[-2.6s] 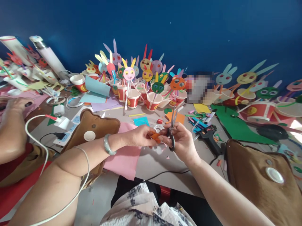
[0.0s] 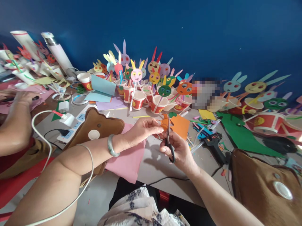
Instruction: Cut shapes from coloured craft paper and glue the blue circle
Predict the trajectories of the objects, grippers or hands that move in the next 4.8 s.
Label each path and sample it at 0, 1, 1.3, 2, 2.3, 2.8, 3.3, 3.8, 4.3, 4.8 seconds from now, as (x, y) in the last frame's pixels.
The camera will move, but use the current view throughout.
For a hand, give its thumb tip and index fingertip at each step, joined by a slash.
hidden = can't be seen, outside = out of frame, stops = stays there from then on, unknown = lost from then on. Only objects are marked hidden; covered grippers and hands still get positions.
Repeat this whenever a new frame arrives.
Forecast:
left hand: (166, 129)/(161, 131) (164, 129)/(158, 129) (164, 129)/(158, 130) (162, 128)/(158, 129) (162, 127)/(158, 128) (162, 125)/(158, 127) (163, 128)/(158, 129) (163, 127)/(158, 128) (163, 127)/(154, 127) (163, 127)/(152, 127)

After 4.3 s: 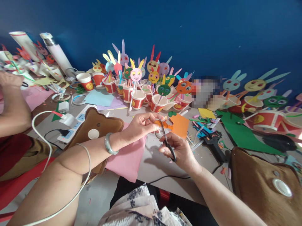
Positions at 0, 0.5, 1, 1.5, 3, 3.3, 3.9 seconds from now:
black-handled scissors: (165, 137) (164, 137) (166, 137) (183, 131) (184, 132) (185, 131) (183, 133)
small orange paper piece: (159, 124) (158, 124) (159, 126) (157, 141) (161, 125) (159, 118) (165, 136)
orange paper offcut: hidden (166, 127) (169, 129) (161, 147) stops
left hand: (162, 126)/(153, 126) (162, 126)/(152, 126) (161, 127)/(154, 128) (155, 144)/(153, 144) (165, 125)/(158, 128) (161, 120)/(156, 122) (170, 138)/(162, 138)
right hand: (159, 149)/(162, 143) (158, 148)/(161, 143) (170, 150)/(161, 146) (174, 135)/(174, 132) (168, 134)/(176, 130) (169, 133)/(177, 129) (166, 137)/(174, 131)

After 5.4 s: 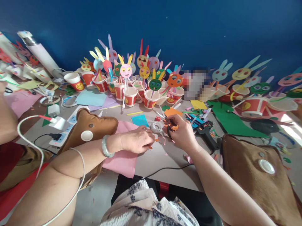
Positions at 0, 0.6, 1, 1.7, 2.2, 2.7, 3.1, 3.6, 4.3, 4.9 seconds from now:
black-handled scissors: (167, 121) (156, 130) (157, 130) (171, 128) (174, 129) (161, 133) stops
small orange paper piece: hidden hidden hidden (158, 129) (157, 124) stops
right hand: (166, 127)/(167, 121) (162, 133)/(157, 127) (161, 133)/(157, 127) (158, 134)/(165, 125) (160, 133)/(165, 125) (153, 144)/(153, 134) (153, 143)/(155, 134) stops

